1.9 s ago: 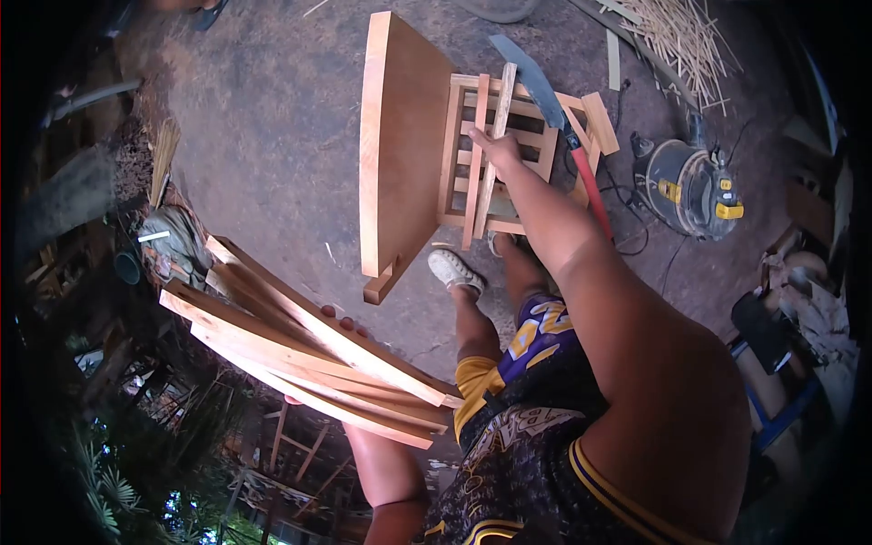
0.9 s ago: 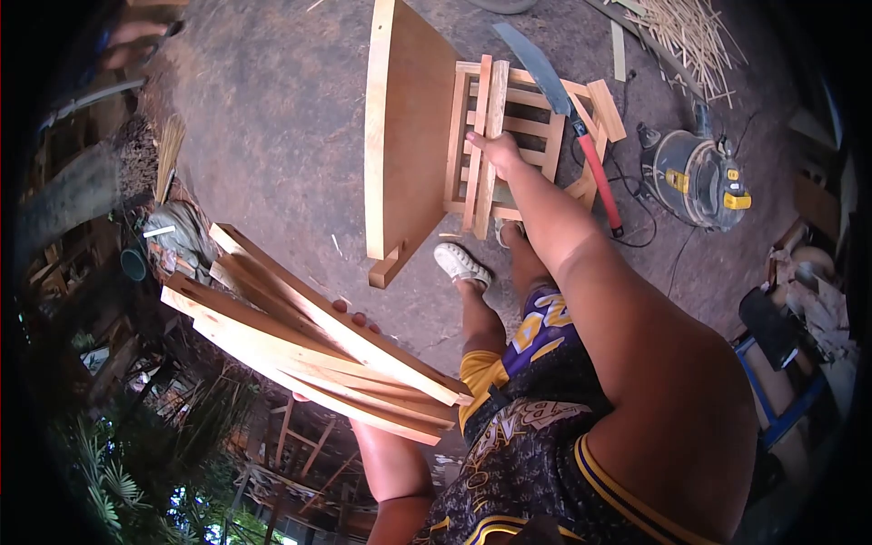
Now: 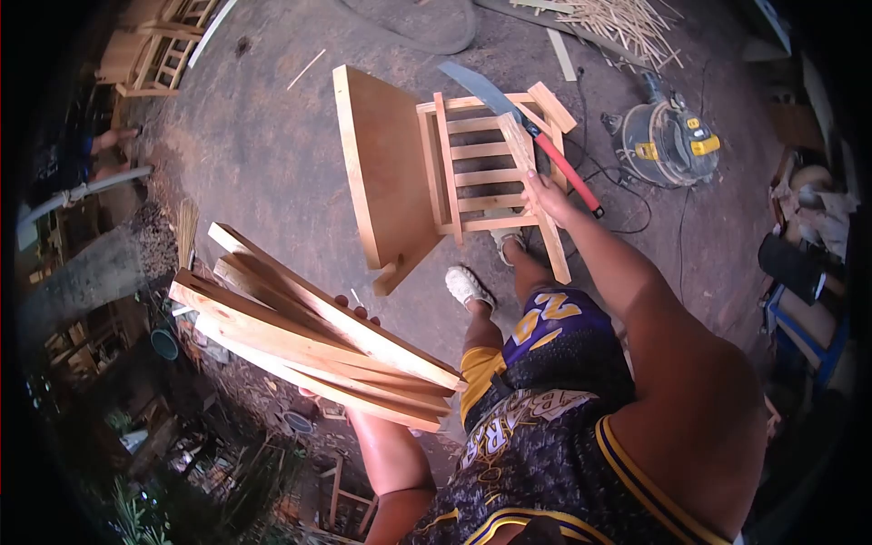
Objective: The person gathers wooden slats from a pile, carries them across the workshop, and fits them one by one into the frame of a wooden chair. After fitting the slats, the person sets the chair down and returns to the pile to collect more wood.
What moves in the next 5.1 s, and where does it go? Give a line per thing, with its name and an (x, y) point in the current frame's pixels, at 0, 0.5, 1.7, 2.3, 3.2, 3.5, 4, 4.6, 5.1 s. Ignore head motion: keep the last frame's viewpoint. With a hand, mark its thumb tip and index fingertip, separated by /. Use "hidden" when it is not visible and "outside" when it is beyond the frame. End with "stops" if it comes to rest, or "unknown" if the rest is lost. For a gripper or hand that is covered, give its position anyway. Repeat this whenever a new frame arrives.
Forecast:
bundle of curved wooden slats: (312, 335) (443, 501) outside outside outside outside outside hidden hidden
pale wooden slat: (535, 195) (612, 347) outside outside (583, 524) hidden hidden hidden hidden
left hand: (305, 398)/(326, 299) (299, 376)/(352, 299) outside outside/(586, 544) (586, 527)/(588, 519) (581, 529)/(590, 519) (559, 512)/(563, 494) (434, 466)/(419, 446) (416, 374)/(408, 355)
right hand: (530, 170)/(523, 182) (616, 342)/(599, 336) outside outside/(577, 544) (583, 526)/(583, 523) (570, 533)/(573, 533) (580, 543)/(578, 542) (583, 474)/(583, 466) (458, 257)/(461, 252)

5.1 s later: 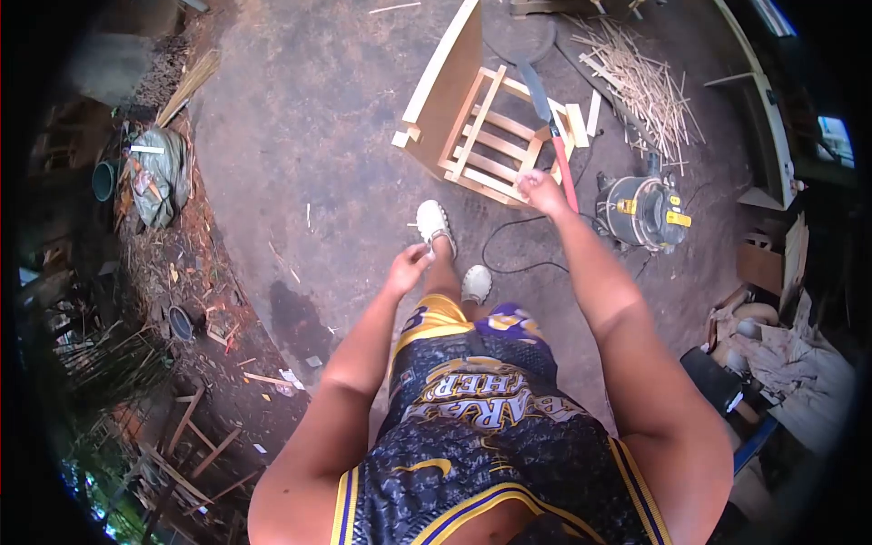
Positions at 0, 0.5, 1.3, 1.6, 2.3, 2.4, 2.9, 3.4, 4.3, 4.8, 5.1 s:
left hand: (433, 257)/(425, 244) (459, 173)/(453, 180) (446, 171)/(454, 179) (445, 165)/(455, 176) (448, 178)/(451, 179) (449, 179)/(450, 178) (452, 171)/(455, 175) (455, 169)/(453, 173) (461, 190)/(452, 192) (461, 177)/(457, 174) (459, 176)/(457, 170)
right hand: (517, 178)/(516, 179) (483, 96)/(485, 104) (465, 103)/(472, 110) (466, 100)/(477, 108) (482, 105)/(479, 106) (482, 105)/(480, 107) (478, 102)/(485, 103) (494, 78)/(498, 71) (490, 84)/(498, 80) (489, 80)/(489, 83) (487, 80)/(486, 84)

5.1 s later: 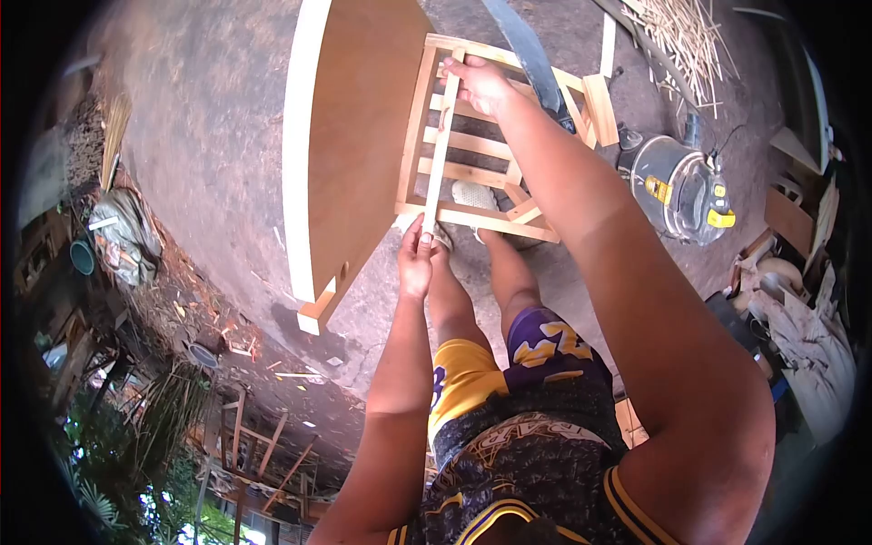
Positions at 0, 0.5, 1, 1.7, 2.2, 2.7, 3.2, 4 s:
left hand: (427, 233)/(424, 217) (430, 232)/(424, 211) (431, 233)/(427, 212) (421, 232)/(417, 212) (405, 230)/(403, 213) (406, 229)/(400, 216) (407, 229)/(402, 216) (419, 218)/(410, 204)
right hand: (443, 60)/(443, 62) (434, 151)/(434, 151) (455, 206)/(469, 201) (453, 206)/(467, 204) (451, 150)/(445, 159) (438, 55)/(431, 57) (436, 52)/(432, 56) (433, 50)/(431, 52)

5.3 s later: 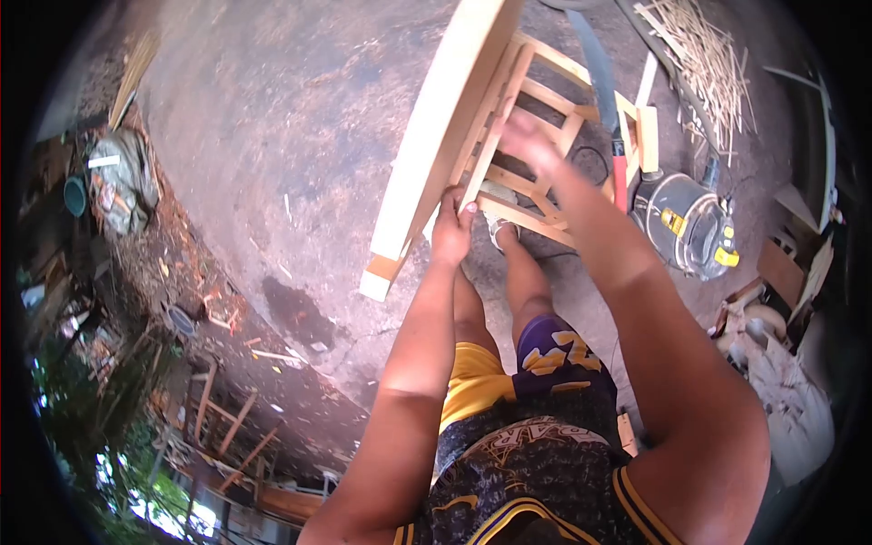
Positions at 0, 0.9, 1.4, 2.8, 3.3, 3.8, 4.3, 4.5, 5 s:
straight reddish wooden slat: (496, 127) (495, 123) (497, 125) (498, 132) (487, 127) (490, 123) (490, 128) (493, 128) (545, 206)
left hand: (473, 203)/(461, 192) (472, 203)/(462, 193) (475, 206)/(463, 194) (487, 214)/(468, 201) (454, 210)/(454, 210) (457, 208)/(461, 213) (457, 210)/(459, 206) (462, 211)/(461, 210) (494, 290)/(478, 287)
right hand: (496, 124)/(497, 120) (501, 218)/(510, 202) (499, 220)/(506, 200) (497, 129)/(497, 127) (493, 120)/(490, 118) (494, 120)/(491, 117) (494, 120)/(490, 116) (496, 124)/(490, 120) (557, 213)/(550, 201)

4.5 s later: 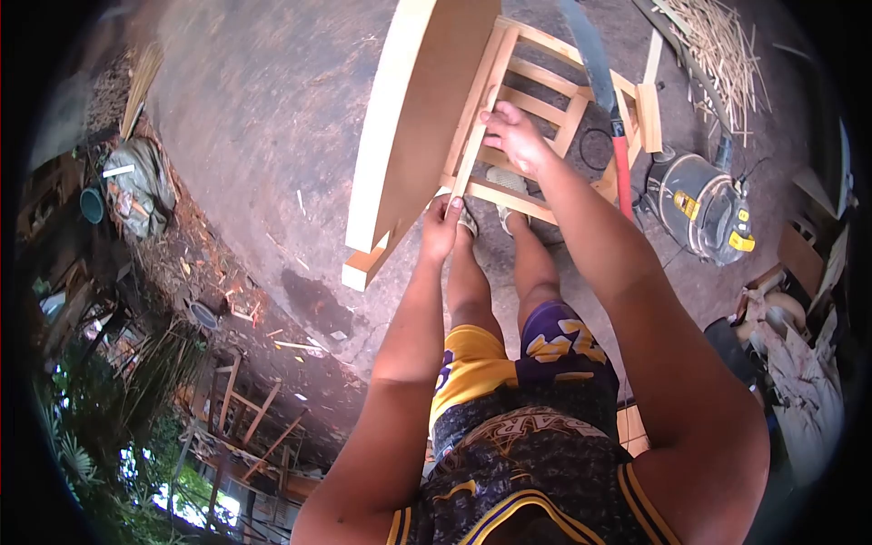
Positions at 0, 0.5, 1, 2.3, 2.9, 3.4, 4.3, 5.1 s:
straight reddish wooden slat: (482, 116) (532, 192) (485, 290) (288, 342) outside outside outside outside
left hand: (458, 200)/(458, 199) (485, 278)/(471, 275) (407, 384)/(386, 360) (315, 392)/(298, 379) (503, 56)/(494, 53) (583, 64)/(540, 17) (597, 61)/(530, 28) (574, 74)/(540, 33)
right hand: (482, 112)/(478, 108) (539, 199)/(534, 187) (548, 314)/(519, 281) (577, 404)/(586, 383) (505, 266)/(512, 250) (465, 137)/(470, 131) (457, 135)/(469, 132) (588, 229)/(573, 233)

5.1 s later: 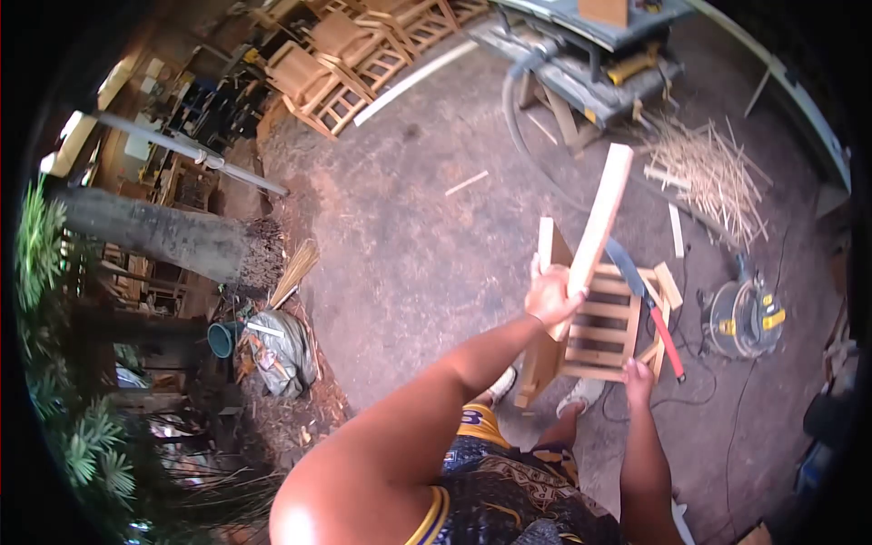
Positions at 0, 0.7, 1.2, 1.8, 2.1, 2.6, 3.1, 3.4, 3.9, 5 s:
straight reddish wooden slat: (593, 238) outside outside outside outside outside hidden hidden hidden hidden
left hand: (584, 293)/(575, 282) outside/(530, 537) outside outside outside outside outside outside (337, 495)/(339, 493) (259, 200)/(261, 203)
right hand: (631, 360)/(625, 366) outside outside outside outside outside outside outside (428, 416)/(440, 416) (280, 115)/(286, 113)

